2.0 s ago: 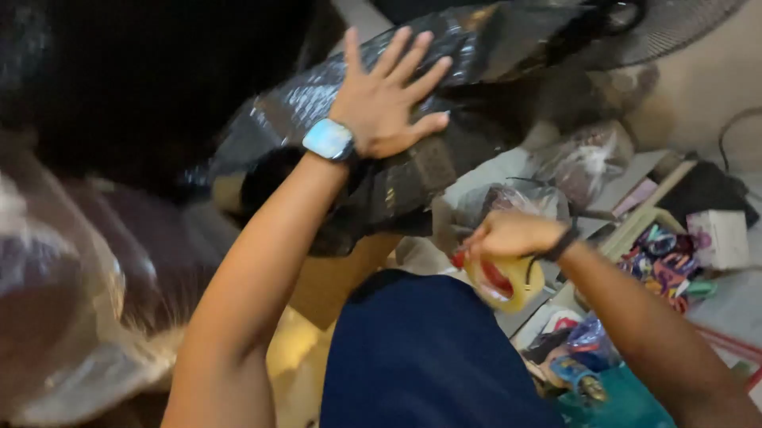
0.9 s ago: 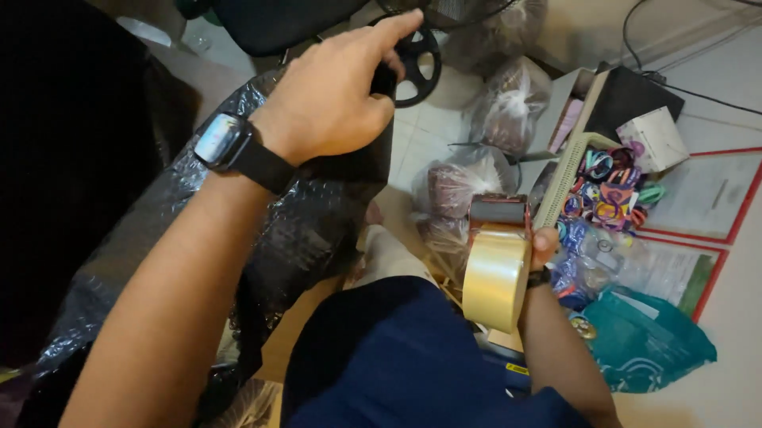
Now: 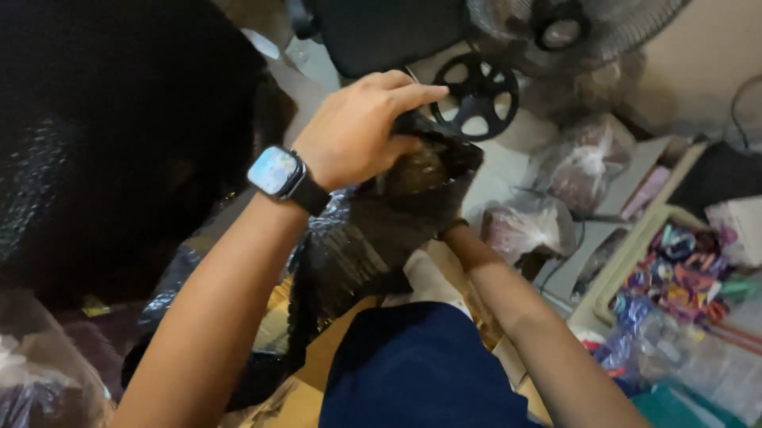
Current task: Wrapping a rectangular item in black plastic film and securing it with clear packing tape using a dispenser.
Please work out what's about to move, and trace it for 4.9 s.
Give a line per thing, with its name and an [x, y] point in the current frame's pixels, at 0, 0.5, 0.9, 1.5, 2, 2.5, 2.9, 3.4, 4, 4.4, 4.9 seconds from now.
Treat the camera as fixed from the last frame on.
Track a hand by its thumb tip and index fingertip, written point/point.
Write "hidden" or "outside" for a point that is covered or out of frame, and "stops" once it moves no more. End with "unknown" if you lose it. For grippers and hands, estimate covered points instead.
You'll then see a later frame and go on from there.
package wrapped in black bubble film: [312, 244] [323, 238] [305, 256] [293, 244] [298, 245] [295, 245] [297, 246] [287, 243] [291, 235] stops
red tape dispenser with clear tape: [478, 192] [460, 177] [443, 164] [443, 164] [449, 160] [563, 183] [433, 221] [354, 235] [312, 252] [308, 252] [310, 245]
left hand: [416, 144]/[444, 87] [419, 132]/[453, 91] [391, 183]/[403, 183] [350, 270]/[348, 231] [357, 259]/[351, 228] [370, 249]/[356, 221] [368, 248]/[353, 221] [353, 250]/[350, 224] [313, 262]/[296, 262] [286, 269]/[289, 280] [296, 261]/[299, 271]
right hand: [441, 182]/[452, 162] [430, 174]/[458, 156] [421, 210]/[423, 183] [436, 193]/[428, 180] [461, 174]/[462, 141] [634, 183]/[577, 163] [505, 195]/[417, 148] [421, 207]/[366, 157] [404, 231]/[361, 197] [404, 230]/[360, 195] [395, 231]/[357, 195]

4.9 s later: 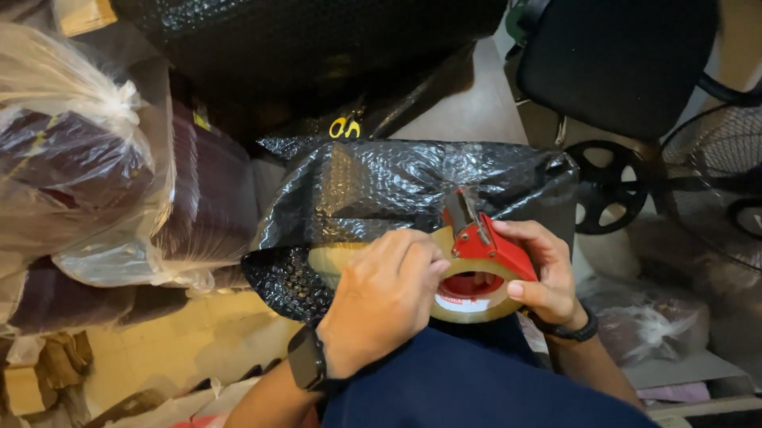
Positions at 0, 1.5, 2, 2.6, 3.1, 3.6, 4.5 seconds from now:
package wrapped in black bubble film: [405, 208] [405, 208] [405, 208] [405, 208] [416, 224] [426, 220] [424, 226]
red tape dispenser with clear tape: [476, 264] [502, 304] [636, 340] [593, 407] [537, 411] [535, 402] outside
left hand: [439, 258]/[431, 265] [424, 260]/[381, 231] [574, 257]/[588, 251] [313, 272]/[326, 251] [354, 184]/[415, 164] [360, 183]/[410, 132] [358, 179]/[359, 181]
right hand: [509, 285]/[498, 226] [506, 342]/[516, 313] [605, 380]/[690, 408] [619, 414]/outside outside outside [457, 426]/outside

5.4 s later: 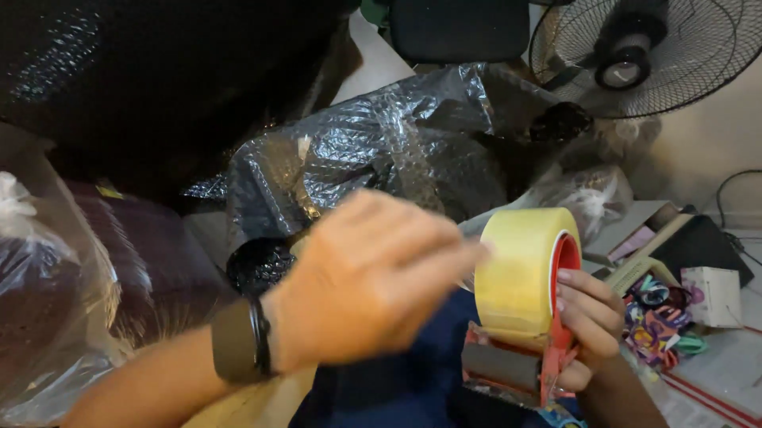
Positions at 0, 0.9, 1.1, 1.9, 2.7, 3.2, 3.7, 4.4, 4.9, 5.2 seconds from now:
package wrapped in black bubble film: [369, 166] [369, 166] [369, 166] [369, 166] [369, 166] [369, 166] [369, 166] [369, 166] [369, 166] [368, 133]
red tape dispenser with clear tape: [524, 297] [563, 341] [557, 345] [542, 330] [529, 300] [516, 258] [497, 260] [557, 130] [612, 65] [601, 83]
left hand: [458, 256]/[481, 250] [528, 365]/[553, 330] [539, 354]/[562, 364] [500, 319]/[505, 306] [495, 294]/[478, 293] [471, 266]/[455, 278] [470, 209]/[423, 195] [421, 40]/[405, 17] [419, 96]/[416, 106] [581, 126]/[634, 138]
right hand: [573, 348]/[570, 314] [559, 341]/[571, 329] [548, 330]/[563, 318] [506, 346]/[579, 351] [542, 327]/[544, 350] [515, 310]/[525, 314] [476, 300]/[497, 283] [553, 162]/[543, 105] [571, 5]/[559, 23] unknown

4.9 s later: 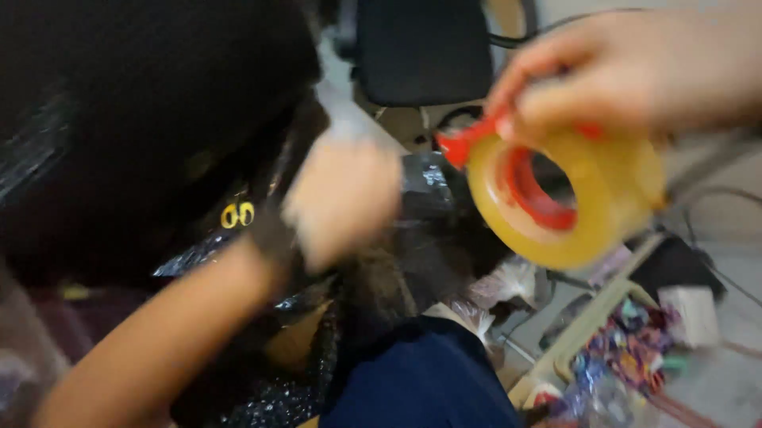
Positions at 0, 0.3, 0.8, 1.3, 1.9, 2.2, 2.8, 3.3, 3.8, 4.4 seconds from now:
package wrapped in black bubble film: [339, 273] [325, 247] [324, 273] [331, 271] [338, 263] [339, 261] [341, 256] [341, 260] [341, 260] [322, 256]
red tape dispenser with clear tape: [554, 184] [545, 201] [532, 229] [473, 320] [481, 385] [466, 360] [489, 372] [483, 422] [515, 389] [482, 353]
left hand: [381, 180]/[378, 190] [536, 216]/[585, 233] [413, 281]/[413, 271] [410, 327]/[426, 269] [409, 321]/[420, 265] [410, 328]/[418, 275] [423, 326]/[437, 302] [467, 380]/[465, 373] [470, 179]/[466, 188] [387, 160]/[385, 166]

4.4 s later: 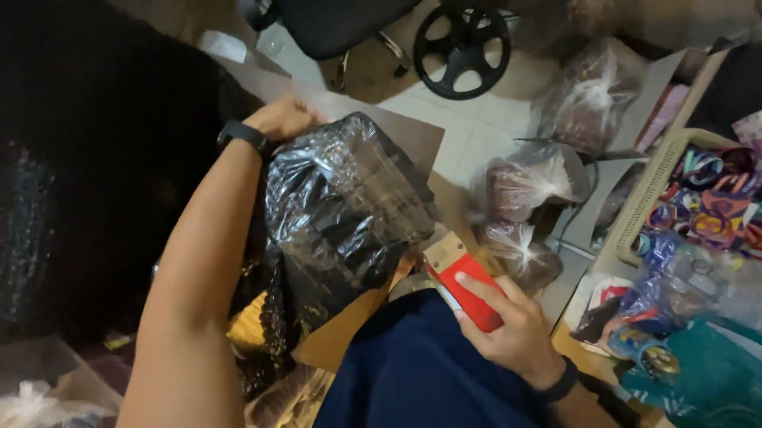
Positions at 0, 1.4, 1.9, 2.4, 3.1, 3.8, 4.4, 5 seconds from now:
package wrapped in black bubble film: [316, 238] [292, 230] [275, 284] [275, 284] [275, 284] [275, 284] [275, 284] [291, 263]
red tape dispenser with clear tape: [467, 285] [466, 269] [471, 342] [445, 343] [432, 298] [430, 357] [434, 355] [438, 321]
left hand: [323, 122]/[326, 128] [411, 277]/[419, 255] [442, 312]/[445, 305] [245, 110]/[259, 120] [294, 106]/[286, 84] [402, 323]/[405, 323] [226, 88]/[228, 102] [288, 119]/[293, 115]
right hand: [459, 310]/[462, 273] [442, 275]/[448, 259] [462, 365]/[468, 347] [435, 378]/[439, 347] [417, 300]/[406, 281] [422, 380]/[423, 367] [419, 389]/[423, 356] [416, 316]/[420, 303]

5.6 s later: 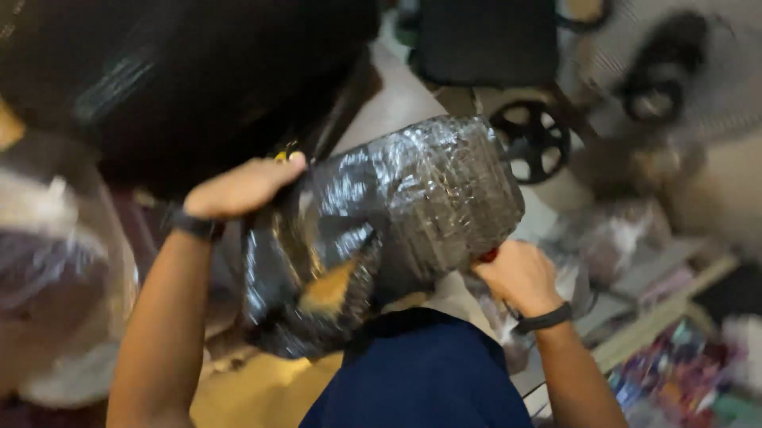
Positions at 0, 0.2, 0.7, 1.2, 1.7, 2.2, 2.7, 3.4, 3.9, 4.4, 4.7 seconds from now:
package wrapped in black bubble film: [375, 226] [356, 233] [327, 242] [324, 255] [303, 264] [317, 265] [303, 237] [279, 235] [289, 235] [296, 238] [281, 238]
red tape dispenser with clear tape: [488, 257] [457, 170] [429, 146] [420, 165] stops
left hand: [306, 157]/[308, 176] [276, 274]/[283, 267] [345, 340]/[324, 312] [404, 322]/[381, 273] [387, 316]/[365, 282] [403, 344]/[394, 298] [390, 305]/[379, 294] [341, 276]/[340, 280] [328, 268]/[339, 287] [326, 332]/[313, 322] [236, 300]/[219, 292]
right hand: [480, 264]/[495, 264] [452, 195]/[464, 189] [424, 167]/[416, 154] [427, 246]/[399, 214] [478, 306]/[466, 259] [483, 330]/[467, 275] [414, 289]/[405, 269] [351, 258]/[354, 253] [338, 247]/[332, 240] [322, 253]/[299, 223] [281, 255]/[280, 214]

